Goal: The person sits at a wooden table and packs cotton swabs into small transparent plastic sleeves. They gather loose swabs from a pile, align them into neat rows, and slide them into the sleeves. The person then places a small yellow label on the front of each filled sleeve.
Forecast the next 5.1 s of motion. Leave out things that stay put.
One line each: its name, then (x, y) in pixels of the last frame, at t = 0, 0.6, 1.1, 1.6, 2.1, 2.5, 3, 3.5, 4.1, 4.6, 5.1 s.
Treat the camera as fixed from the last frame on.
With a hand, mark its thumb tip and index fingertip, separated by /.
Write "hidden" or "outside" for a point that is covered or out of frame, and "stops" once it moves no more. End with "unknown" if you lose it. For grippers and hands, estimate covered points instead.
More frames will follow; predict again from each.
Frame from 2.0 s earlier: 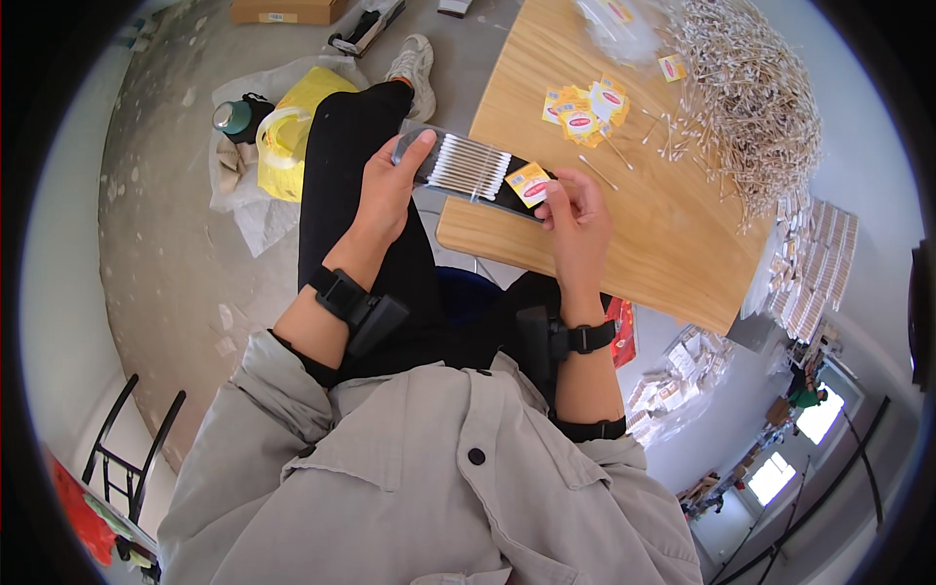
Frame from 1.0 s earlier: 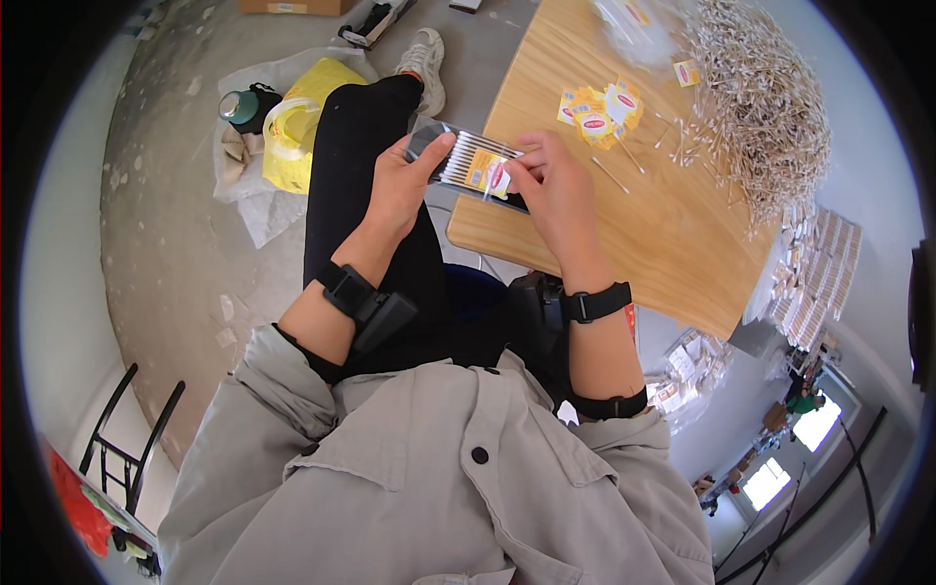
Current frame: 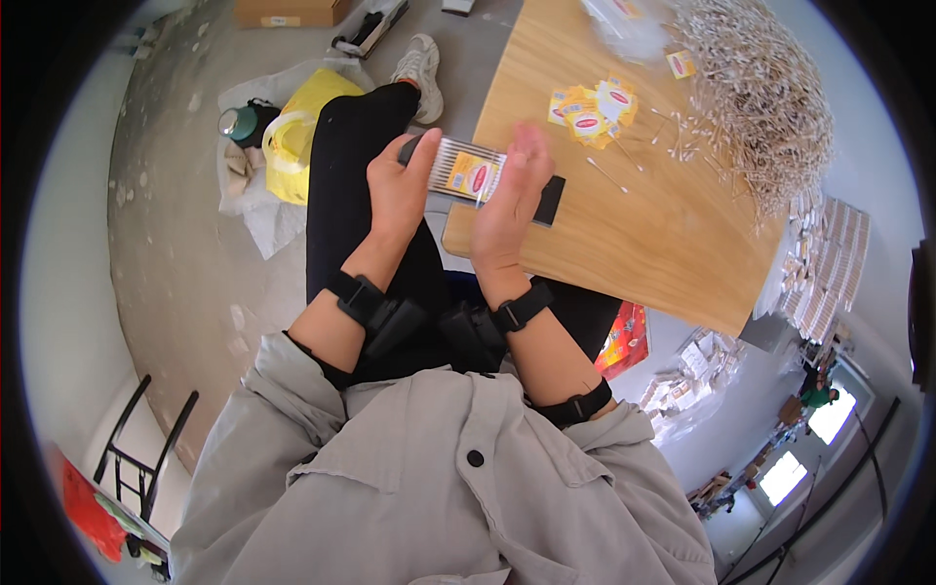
clear plastic sleeve of cotton swabs: (456, 167) (434, 169) stops
row of cotton swabs: hidden hidden hidden (653, 160) (629, 164) (626, 198) (614, 197) (610, 207) (610, 204) (611, 205) (611, 212)
left hand: (434, 132)/(436, 149) (545, 225)/(563, 170) (587, 257)/(603, 205) (594, 254)/(620, 205) (621, 239)/(650, 181) (602, 258)/(630, 196) (583, 280)/(621, 219) unknown
right hand: (516, 154)/(527, 126) (605, 186)/(617, 181) (655, 110)/(693, 132) (658, 186)/(666, 173) (644, 156)/(647, 137) (663, 191)/(669, 185) (623, 219)/(638, 211) (618, 238)/(637, 229) (629, 220)/(640, 215) (661, 189)/(669, 184) (674, 237)/(674, 219)

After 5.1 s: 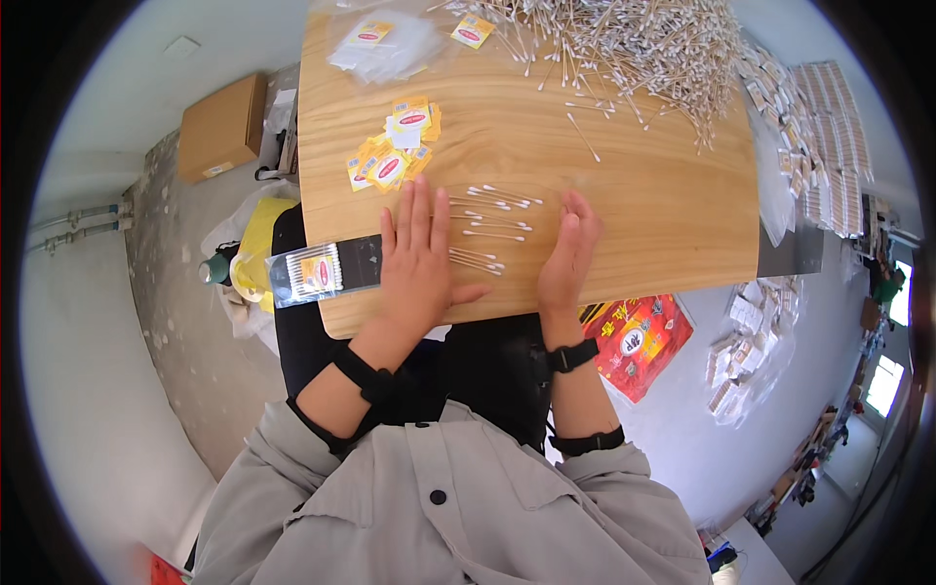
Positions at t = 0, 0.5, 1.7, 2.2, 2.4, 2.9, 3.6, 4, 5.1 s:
row of cotton swabs: (483, 228) (500, 223) (480, 221) (484, 222) (483, 219) (483, 220) (401, 257) stops
left hand: (481, 288)/(436, 189) (519, 261)/(486, 170) (498, 286)/(464, 194) (497, 280)/(469, 190) (490, 257)/(465, 177) (497, 273)/(467, 187) (419, 289)/(389, 227) (424, 299)/(372, 227) (428, 296)/(379, 227)
right hand: (569, 216)/(570, 194) (594, 217)/(576, 185) (584, 171)/(608, 155) (563, 189)/(548, 164) (569, 191)/(550, 164) (523, 201)/(530, 175) (425, 227)/(419, 199) (445, 218)/(452, 184) (423, 214)/(426, 175)

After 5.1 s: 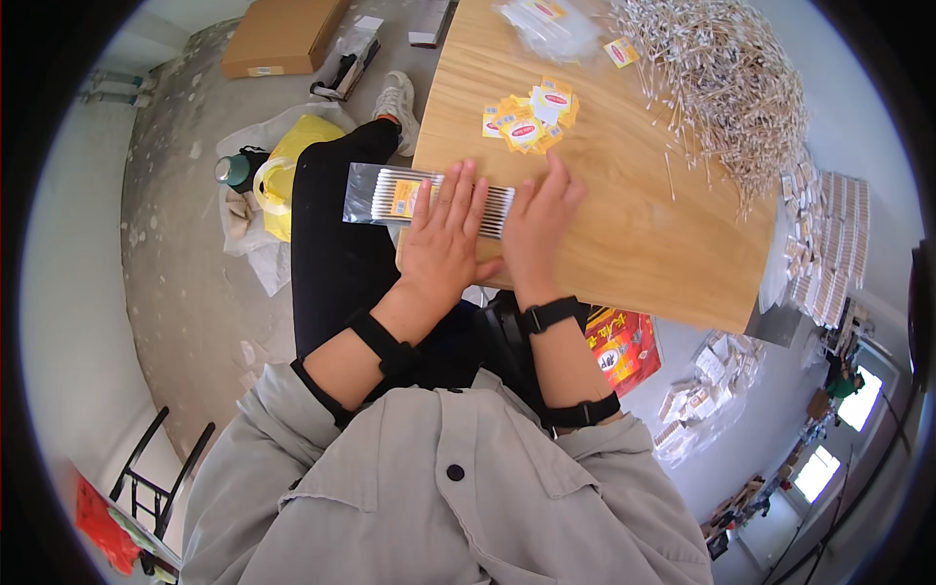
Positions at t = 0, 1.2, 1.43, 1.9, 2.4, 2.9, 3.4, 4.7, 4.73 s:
clear plastic sleeve of cotton swabs: (386, 195) (399, 196) (403, 196) (407, 195) (377, 192) (377, 192) (408, 193) stops
flat black guide strip: (450, 203) (450, 203) (450, 203) (450, 203) (450, 203) (450, 203) (450, 203) (500, 217) (499, 216)
row of cotton swabs: (487, 209) (471, 207) (474, 207) (476, 207) (477, 207) (475, 206) (475, 206) (418, 198) (417, 199)
left hand: (498, 261)/(481, 179) (368, 168)/(366, 168) (380, 165)/(389, 174) (380, 164)/(388, 171) (461, 230)/(477, 192) (396, 181)/(367, 145) (383, 160)/(395, 175) stops
right hand: (530, 185)/(548, 152) (517, 168)/(526, 139) (520, 167)/(529, 140) (521, 170)/(527, 140) (518, 171)/(526, 140) (517, 170)/(524, 141) (516, 169)/(522, 139) (452, 177)/(471, 150) (447, 177)/(467, 150)

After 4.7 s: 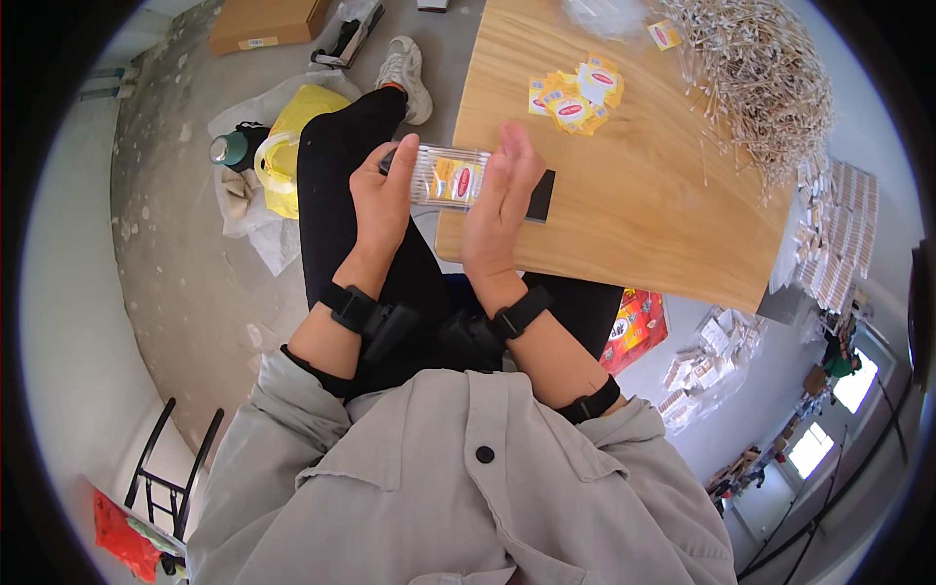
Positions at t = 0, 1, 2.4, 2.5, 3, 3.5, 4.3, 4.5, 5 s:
flat black guide strip: (537, 195) (516, 188) stops
row of cotton swabs: hidden (650, 154) (630, 183) (628, 183) (630, 186) (638, 181) stops
left hand: (412, 136)/(419, 154) (623, 223)/(651, 171) (617, 222)/(633, 165) stops
right hand: (496, 157)/(512, 126) (672, 140)/(691, 135) (676, 162)/(685, 159) (668, 142)/(681, 136) (695, 103)/(708, 107) (677, 162)/(678, 158) (662, 147)/(672, 136) (666, 153)/(676, 144) (679, 175)/(684, 168)

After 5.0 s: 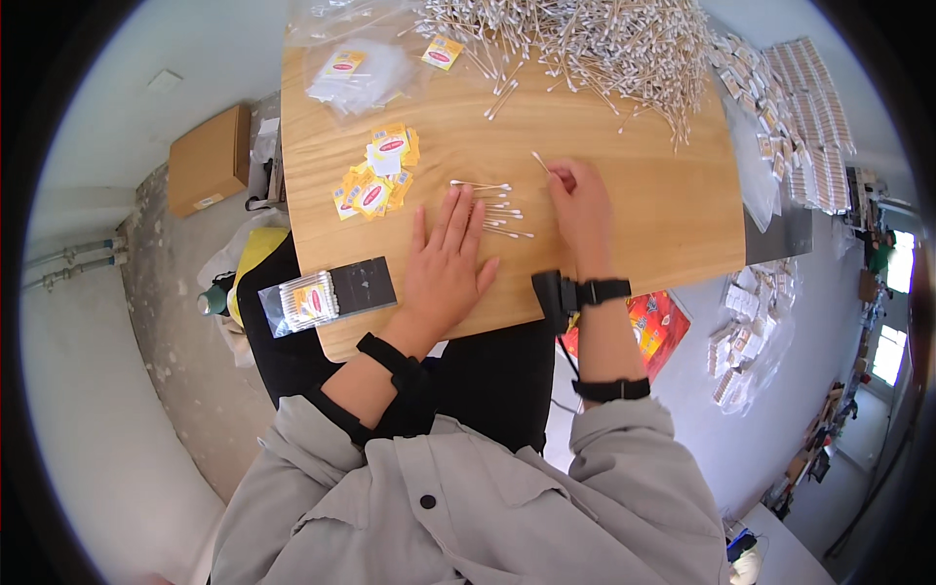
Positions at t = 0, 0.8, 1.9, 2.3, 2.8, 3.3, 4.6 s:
row of cotton swabs: (494, 211) (494, 229) (495, 223) (495, 225) (483, 229) (490, 228) (472, 243)
left hand: (492, 261)/(478, 202) (502, 286)/(479, 204) (502, 278)/(481, 198) (504, 278)/(478, 198) (497, 282)/(440, 206) (498, 277)/(472, 205) (492, 301)/(456, 222)
right hand: (548, 175)/(551, 165) (547, 205)/(536, 181) (513, 246)/(520, 235) (524, 223)/(531, 211) (519, 207)/(515, 178) (524, 205)/(518, 180) (514, 203)/(505, 188)

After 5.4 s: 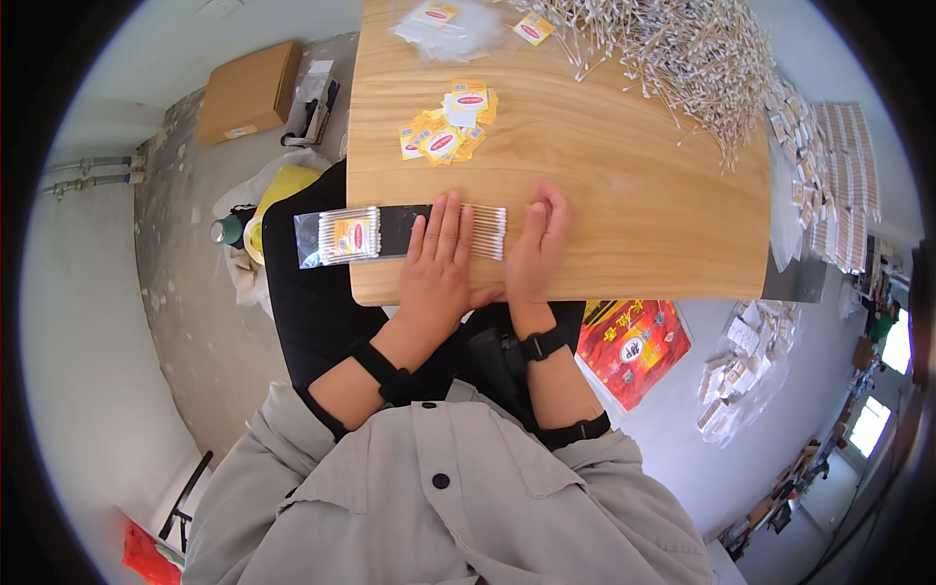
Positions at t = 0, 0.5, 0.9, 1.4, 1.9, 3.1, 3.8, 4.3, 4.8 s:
clear plastic sleeve of cotton swabs: (338, 235) (338, 235) (338, 235) (338, 235) (338, 235) (338, 235) (355, 233) stops
small yellow label: (351, 235) (351, 235) (351, 235) (351, 235) (351, 235) (351, 235) (364, 235) stops
row of cotton swabs: (480, 233) (478, 234) (465, 230) (442, 228) (440, 227) (442, 227) (435, 228) (423, 228) (402, 231)
left hand: (496, 289)/(465, 205) (496, 288)/(461, 208) (486, 284)/(448, 207) (472, 286)/(432, 210) (468, 286)/(436, 212) (465, 292)/(437, 216) (312, 212)/(310, 213) (330, 208)/(346, 214) (331, 207)/(347, 212)
right hand: (533, 207)/(539, 185) (527, 191)/(514, 165) (505, 198)/(484, 177) (467, 189)/(465, 154) (462, 186)/(465, 156) (462, 187)/(467, 154) (467, 183)/(469, 154) (455, 183)/(451, 151) (431, 182)/(429, 154)

